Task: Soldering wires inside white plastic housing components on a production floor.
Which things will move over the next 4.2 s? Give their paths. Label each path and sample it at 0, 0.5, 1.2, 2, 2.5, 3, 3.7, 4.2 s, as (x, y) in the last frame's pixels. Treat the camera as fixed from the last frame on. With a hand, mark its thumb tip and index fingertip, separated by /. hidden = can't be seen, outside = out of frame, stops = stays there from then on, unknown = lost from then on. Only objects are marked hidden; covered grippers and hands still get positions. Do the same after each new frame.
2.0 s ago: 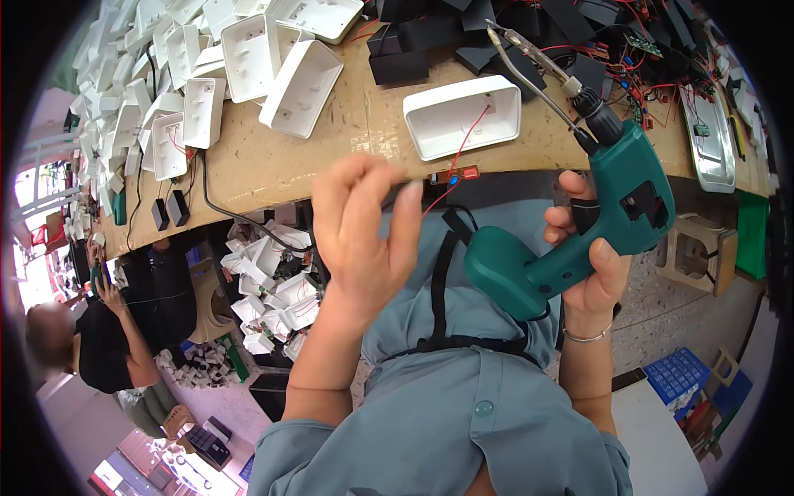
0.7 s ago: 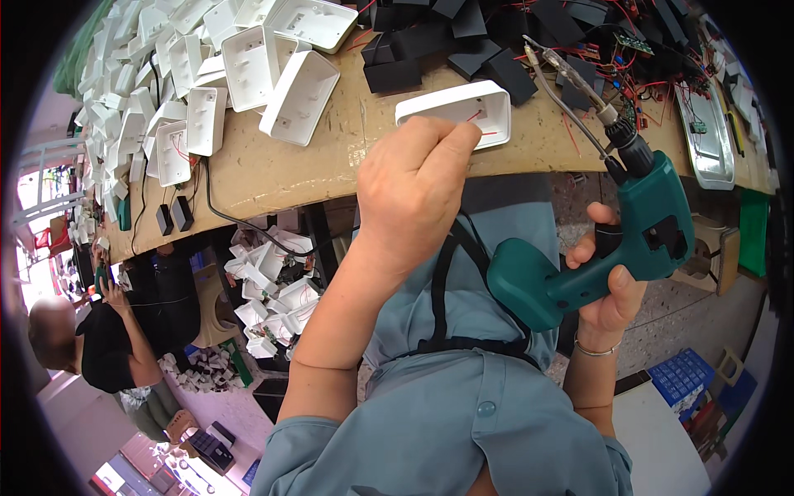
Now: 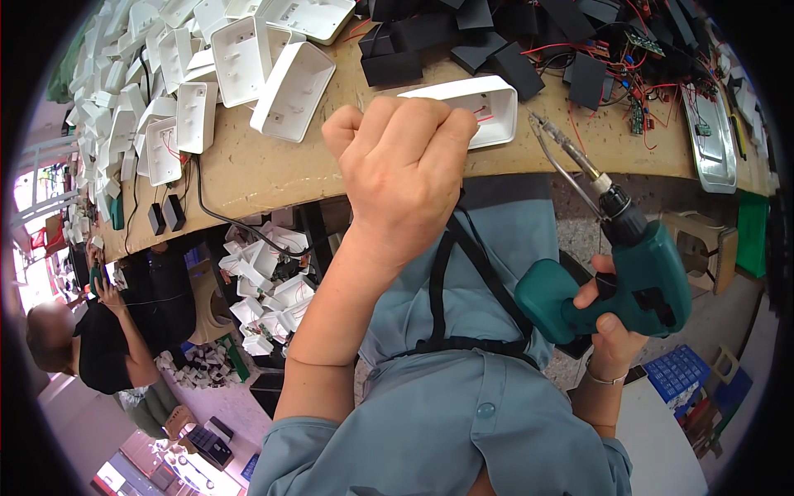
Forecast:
green soldering gun: (645, 275) (620, 276) (613, 250) (613, 248) (611, 247) (614, 255) (608, 253) (639, 292)
white plastic housing: (463, 110) (471, 112) (472, 112) (474, 112) stops
left hand: (450, 138)/(460, 125) (457, 112)/(458, 116) unknown
right hand: (604, 315)/(622, 244) (572, 312)/(592, 251) (564, 290)/(586, 232) (569, 280)/(590, 239) (566, 280)/(596, 229) (566, 286)/(586, 247) (561, 287)/(579, 253) (581, 324)/(611, 258)

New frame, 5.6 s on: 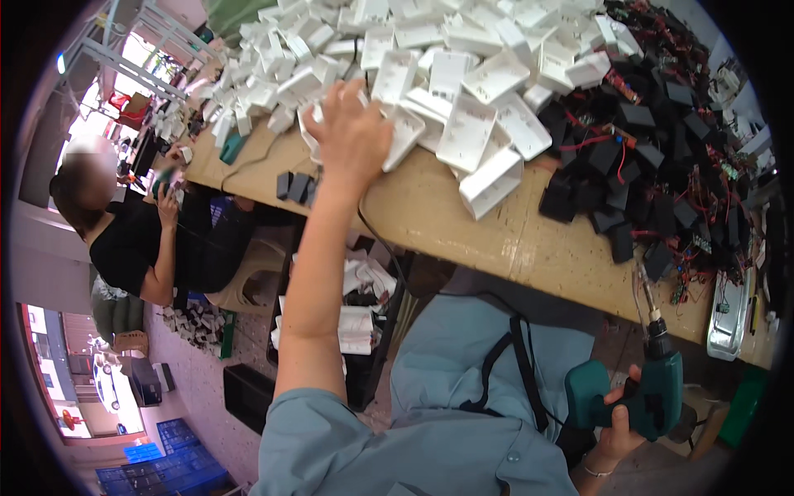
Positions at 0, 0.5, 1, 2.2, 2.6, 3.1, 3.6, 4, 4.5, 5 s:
green soldering gun: (658, 391) (654, 395) (658, 405) (696, 359) (688, 350) (684, 356) (692, 347) (697, 329) (702, 353) (693, 356)
white plastic housing: (398, 136) (396, 113) (591, 277) (584, 270) stops
left hand: (387, 123)/(377, 111) (371, 120)/(371, 105) (584, 271)/(594, 260) (615, 40)/(618, 26) outside (352, 20)/(313, 21) (396, 5)/(338, 0) (423, 8)/outside (591, 15)/outside outside
right hand: (619, 409)/(653, 370) (615, 408)/(648, 374) (621, 416)/(658, 381) (673, 364)/(684, 341) (664, 365)/(660, 350) (652, 369)/(648, 359) (665, 363)/(662, 352) (664, 358)/(661, 340) (670, 371)/(669, 354) (661, 373)/(643, 377)

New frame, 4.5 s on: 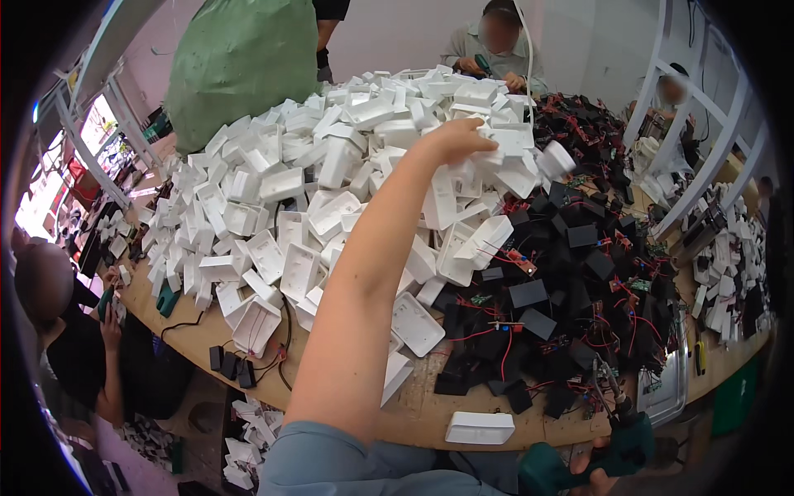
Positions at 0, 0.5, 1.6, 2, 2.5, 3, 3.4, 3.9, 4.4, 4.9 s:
green soldering gun: (629, 443) (633, 430) (647, 430) (653, 420) (652, 442) (643, 471) (636, 464) (646, 421) (647, 426) (645, 413)
left hand: (497, 151)/(482, 125) (315, 135)/(304, 131) (421, 93)/(407, 102) (386, 108)/(360, 104) (476, 131)/(475, 128) (385, 120)/(383, 104) (319, 158)/(307, 160) (364, 162)/(352, 152) (445, 139)/(442, 127) (275, 131)/(271, 132)
right hand: (593, 469)/(594, 453) (601, 455)/(583, 463) (610, 462)/(607, 453) (618, 466)/(614, 452) (624, 474)/(630, 438) outside/(620, 467) (606, 495)/(607, 469) (609, 455)/(601, 446) (614, 459)/(607, 436) (604, 464)/(603, 439)

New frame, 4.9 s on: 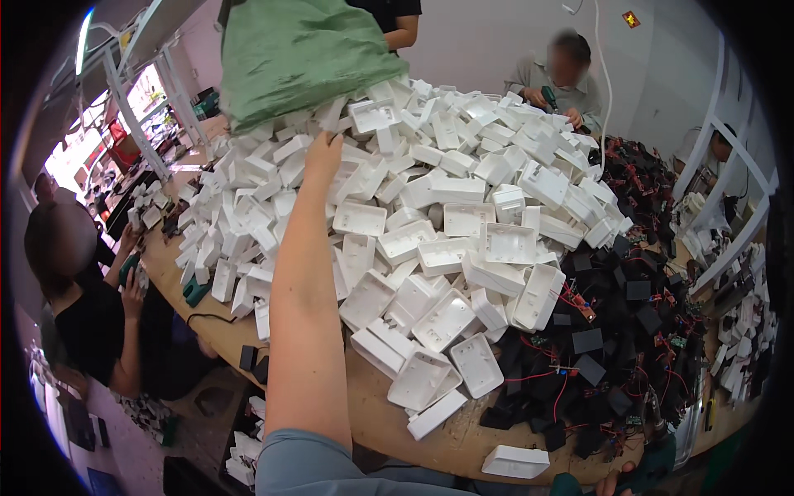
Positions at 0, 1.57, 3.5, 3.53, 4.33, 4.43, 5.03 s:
green soldering gun: (655, 461) (659, 459) outside outside outside outside outside
small circuit board with red wires and black panel: (561, 371) (561, 371) (561, 371) (561, 371) (561, 371) (565, 366) (578, 367)
left hand: (341, 133)/(334, 133) (291, 100)/(253, 105) (450, 284)/(452, 237) (455, 347)/(459, 314) (543, 382)/(560, 382) (544, 376)/(561, 375) (563, 370)/(573, 365)
right hand: outside/(612, 482) (616, 490)/(627, 466) outside outside outside outside outside

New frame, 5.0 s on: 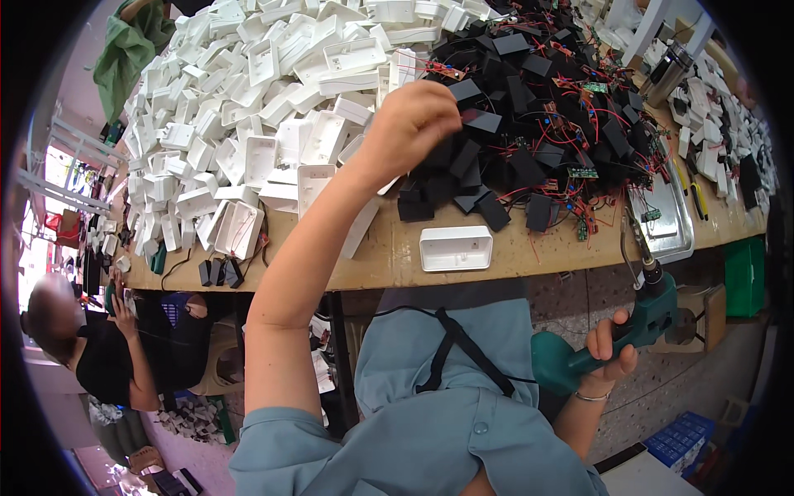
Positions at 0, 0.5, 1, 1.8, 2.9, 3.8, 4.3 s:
green soldering gun: (651, 310) (643, 295) (631, 288) (550, 249) (568, 368) (556, 353) (555, 347)
small circuit board with red wires and black panel: (460, 118) (375, 21) (310, 11) (453, 276) (448, 312) stops
left hand: (453, 131)/(459, 122) outside outside (446, 275)/(446, 267) (451, 255)/(453, 253) (460, 253)/(455, 250) (461, 249)/(462, 245)
right hand: (630, 354)/(621, 310) (622, 338)/(611, 295) (611, 329)/(598, 283) (538, 284)/(524, 231) (527, 396)/(550, 354) (519, 382)/(542, 344) (519, 376)/(541, 340)

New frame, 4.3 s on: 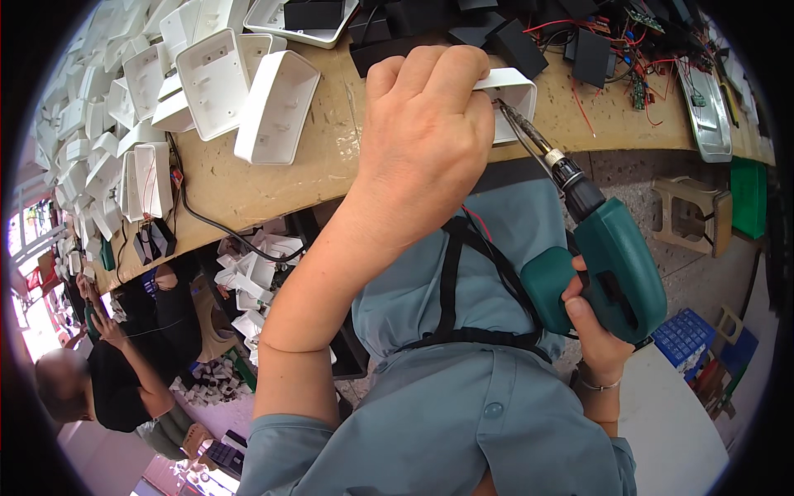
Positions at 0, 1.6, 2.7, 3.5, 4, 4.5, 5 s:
green soldering gun: (618, 260) (615, 257) (614, 261) (660, 252) (578, 201) (605, 180) (640, 179)
white plastic housing: (485, 107) (484, 107) hidden (477, 106) (475, 101) (468, 110) (468, 110)
small circuit board with red wires and black panel: (473, 218) (473, 218) hidden (469, 216) (471, 202) (489, 200) (503, 178)
right hand: (571, 300)/(598, 249) (569, 299)/(593, 246) (568, 303)/(592, 250) (624, 322)/(602, 253) (572, 268)/(517, 214) (600, 256)/(532, 203) (629, 257)/(583, 182)

